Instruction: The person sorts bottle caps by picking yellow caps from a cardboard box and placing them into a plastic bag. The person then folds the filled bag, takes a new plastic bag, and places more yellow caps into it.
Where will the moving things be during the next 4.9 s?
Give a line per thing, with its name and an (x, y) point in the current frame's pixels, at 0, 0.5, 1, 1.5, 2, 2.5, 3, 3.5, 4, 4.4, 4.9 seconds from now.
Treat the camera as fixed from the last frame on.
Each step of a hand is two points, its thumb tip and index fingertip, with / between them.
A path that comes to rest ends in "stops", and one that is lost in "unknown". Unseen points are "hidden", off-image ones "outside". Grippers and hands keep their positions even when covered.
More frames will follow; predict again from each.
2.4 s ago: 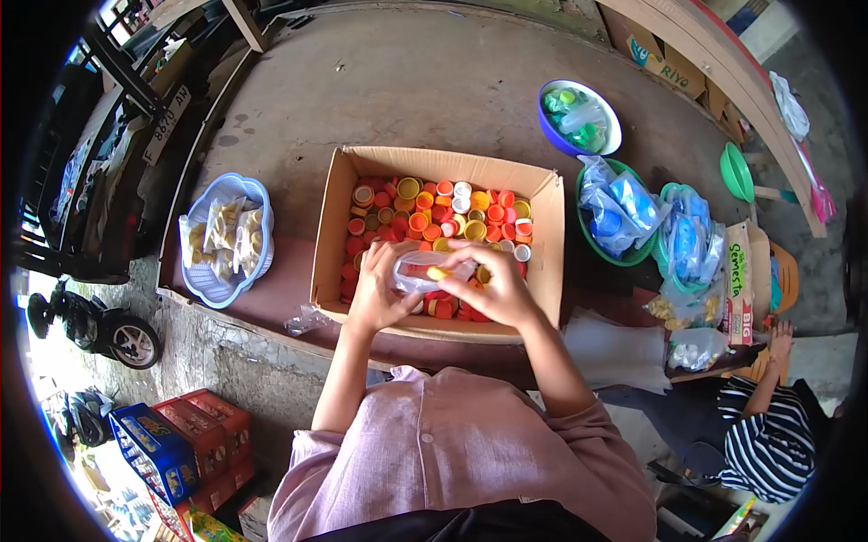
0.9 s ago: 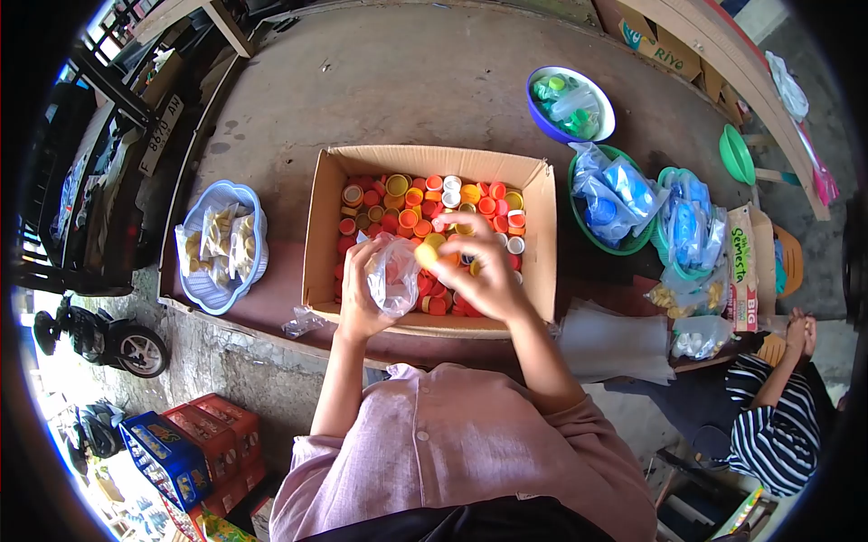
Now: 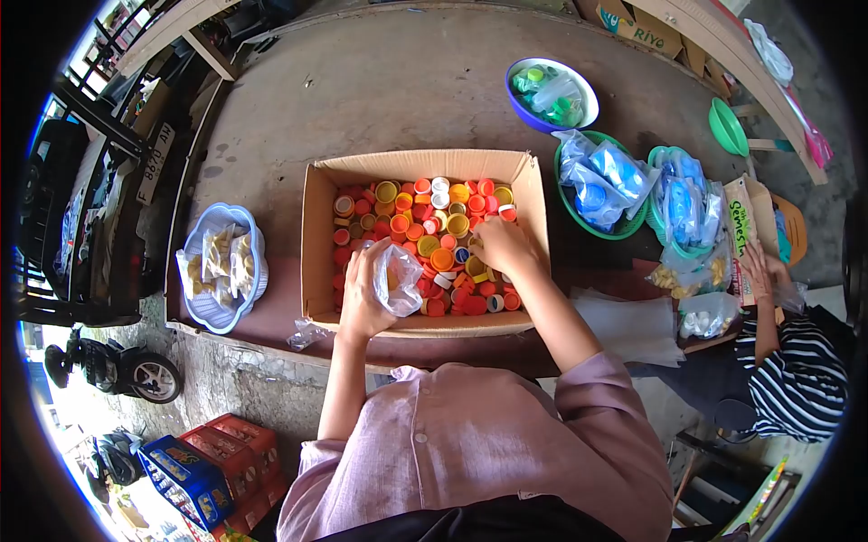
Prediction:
clear plastic bag: (397, 279) (395, 280) (390, 282) (393, 281) (387, 282) (393, 284) (387, 284) (392, 281) (388, 281) (384, 276) (328, 278)
yellow bottle cap: hidden hidden hidden (472, 245) (472, 245) (472, 245) (472, 245) (436, 260) (389, 280) hidden hidden
left hand: (414, 286)/(386, 237) (407, 285)/(381, 237) (405, 289)/(380, 239) (405, 289)/(379, 239) (406, 289)/(380, 239) (404, 289)/(381, 241) (405, 288)/(381, 242) (407, 287)/(380, 241) (407, 288)/(381, 240) (404, 278)/(372, 238) (347, 282)/(324, 243)
right hand: (479, 245)/(480, 236) (479, 229)/(487, 221) (398, 267)/(406, 249) (488, 266)/(501, 262) (397, 289)/(399, 286) (501, 250)/(494, 248) (393, 291)/(395, 288) (486, 241)/(480, 240) (404, 287)/(406, 280) (454, 233)/(452, 222) (497, 206)/(493, 183)

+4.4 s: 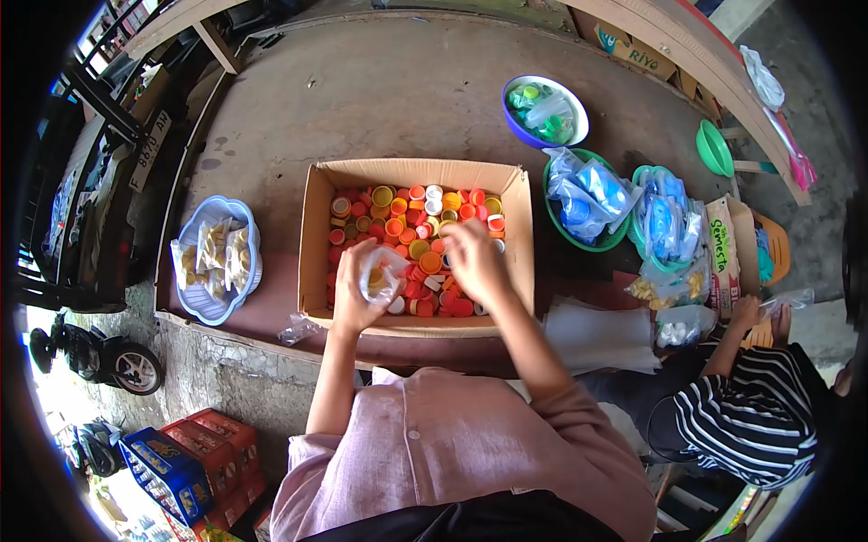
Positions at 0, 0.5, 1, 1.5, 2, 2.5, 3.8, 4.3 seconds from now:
clear plastic bag: (381, 275) (327, 274) (334, 279) (331, 278) (324, 287) (319, 282) (303, 278) (302, 280)
left hand: (400, 278)/(371, 239) (345, 279)/(325, 241) (351, 290)/(329, 246) (349, 287)/(330, 242) (346, 294)/(331, 256) (343, 291)/(320, 254) (321, 284)/(292, 257) (323, 286)/(294, 259)
right hand: (448, 238)/(446, 228) (488, 215)/(485, 193) (494, 249)/(497, 252) (330, 283)/(335, 272) (382, 233)/(385, 216) (458, 260)/(475, 256) (415, 218)/(431, 213) (390, 196)/(396, 188)

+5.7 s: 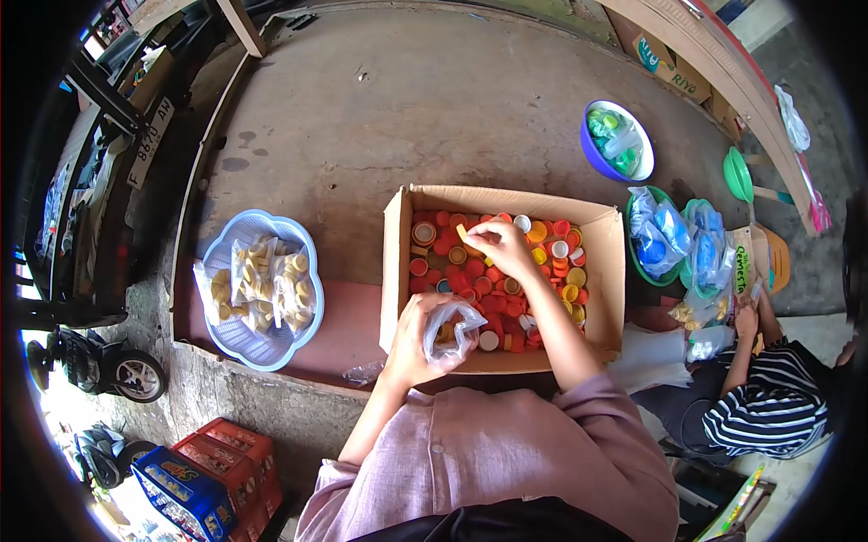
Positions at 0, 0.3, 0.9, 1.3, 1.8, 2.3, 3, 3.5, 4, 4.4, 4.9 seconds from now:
clear plastic bag: (452, 332) (450, 330) (454, 335) (453, 332) (460, 347) (454, 333) (459, 336) (457, 332) (458, 339) (480, 365) (478, 352)
yellow bottle cap: (462, 233) (460, 328) hidden hidden hidden hidden hidden hidden hidden hidden hidden
yellow bottle cap: (457, 255) (457, 255) (462, 257) (473, 329) hidden hidden hidden hidden hidden hidden hidden
yellow bottle cap: hidden hidden hidden hidden hidden hidden (525, 269) (510, 283) (454, 338) hidden hidden
white bottle cap: (425, 232) (425, 232) (425, 232) (425, 232) (425, 232) (425, 232) (425, 232) (425, 232) (425, 232) (425, 232) (461, 230)
left hand: (471, 338)/(453, 297) (469, 341)/(444, 290) (472, 341)/(452, 298) (473, 341)/(451, 294) (472, 352)/(468, 315) (473, 342)/(453, 291) (474, 344)/(464, 303) (475, 343)/(462, 300) (473, 344)/(466, 304) (482, 367)/(490, 343) (485, 358)/(485, 330)
right hand: (466, 236)/(469, 232) (479, 335)/(479, 325) (468, 256)/(468, 256) (488, 332)/(492, 325) (447, 262)/(448, 258) (483, 320)/(485, 313) (525, 288)/(529, 278) (509, 291)/(516, 272) (451, 355)/(463, 333) (464, 252)/(465, 230) (458, 241)/(456, 216)

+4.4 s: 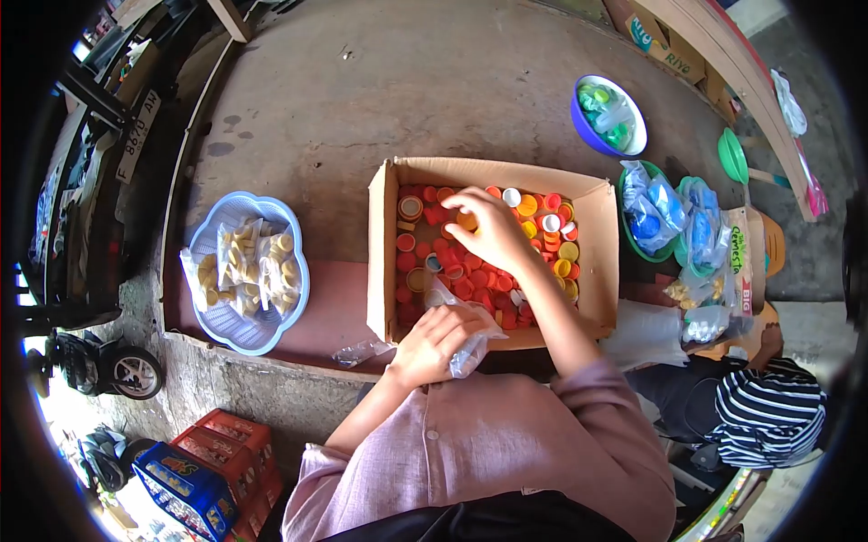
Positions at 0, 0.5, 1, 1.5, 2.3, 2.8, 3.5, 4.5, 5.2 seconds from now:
clear plastic bag: (469, 341) (467, 328) (464, 329) (452, 307) (457, 314) (435, 295) (457, 310) (450, 301) (459, 313)
white bottle cap: (411, 207) (447, 203) (458, 210) (470, 219) stops
yellow bottle cap: hidden hidden hidden hidden hidden hidden (480, 238) (465, 229) hidden
left hand: (472, 344)/(479, 318) (474, 334)/(474, 305) (476, 335)/(474, 304) (467, 314)/(445, 270) (473, 320)/(456, 281) (459, 298)/(426, 266) (466, 319)/(453, 278) (468, 312)/(446, 274) (467, 318)/(460, 282)
right hand: (451, 225)/(451, 203) (445, 215)/(443, 190) (419, 214)/(412, 207) (481, 266)/(486, 264) (418, 194)/(423, 194) (459, 262)/(447, 241) (479, 246)/(478, 231) (458, 240)/(462, 226) (414, 229)/(418, 218)

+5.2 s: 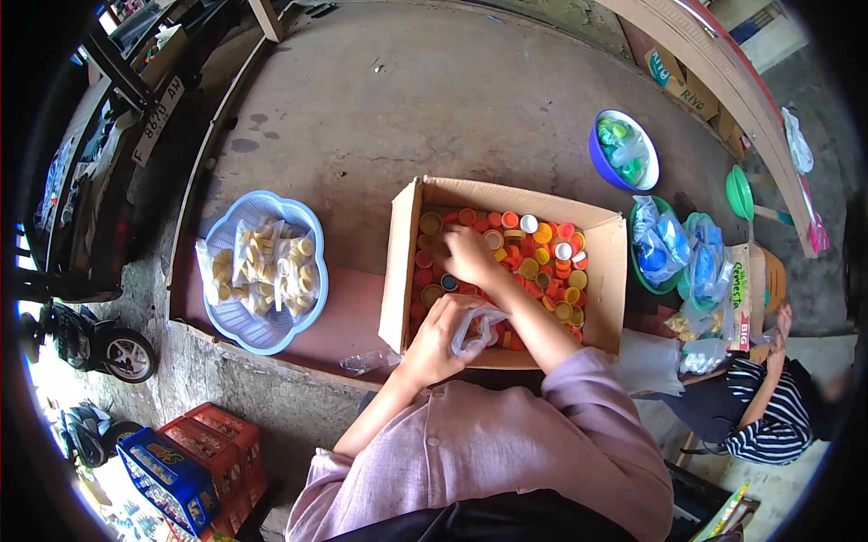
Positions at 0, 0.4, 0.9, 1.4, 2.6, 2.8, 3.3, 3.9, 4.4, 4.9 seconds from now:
clear plastic bag: (475, 331) (478, 328) (479, 337) (503, 308) (371, 246) (387, 244) (374, 238) (374, 231) (368, 232) (398, 233)
left hand: (481, 335)/(478, 301) (482, 336)/(482, 299) (484, 338)/(484, 311) (464, 347)/(423, 277) (381, 250)/(423, 228) (388, 252)/(426, 231) (385, 251)/(420, 228) (379, 246)/(419, 226) (379, 247)/(418, 225) (385, 251)/(419, 229)
right hand: (433, 246)/(438, 236) (465, 246)/(466, 234) (505, 278)/(506, 273) (516, 308)/(518, 274) (514, 293)/(504, 279) (530, 261)/(523, 242) (432, 318)/(427, 312) (478, 277)/(469, 238) (513, 308)/(507, 275) (481, 265)/(479, 263)

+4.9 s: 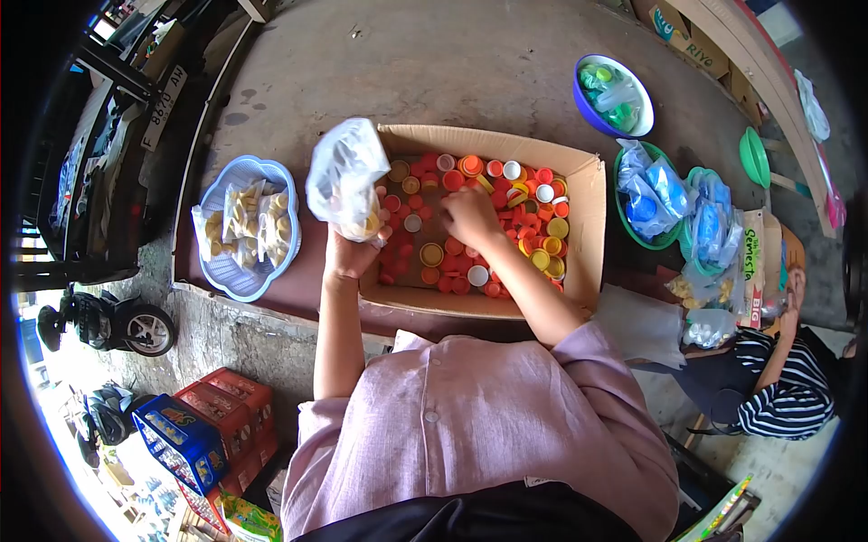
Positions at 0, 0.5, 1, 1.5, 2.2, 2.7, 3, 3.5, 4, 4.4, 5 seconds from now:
clear plastic bag: (347, 178) (340, 175) (368, 171) (376, 183) (333, 165) (360, 167) (372, 175) (346, 164) (335, 164) stops
yellow bottle cap: hidden hidden hidden hidden hidden (371, 121) (366, 189) hidden hidden hidden hidden
left hand: (333, 195)/(369, 173) (332, 192)/(366, 170) (334, 187)/(374, 167) (353, 185)/(386, 176) (325, 188)/(362, 173) (333, 189)/(367, 175) (344, 187)/(375, 176) (334, 188)/(372, 177) stops
right hand: (449, 211)/(447, 209) (436, 232)/(438, 224) (452, 184)/(457, 172) (378, 187)/(376, 152) (432, 183)/(434, 177) (392, 134)/(392, 106) (362, 168)/(359, 144) (462, 230)/(491, 191) (520, 192)/(527, 178) (491, 252)/(493, 231) (540, 205)/(539, 193)

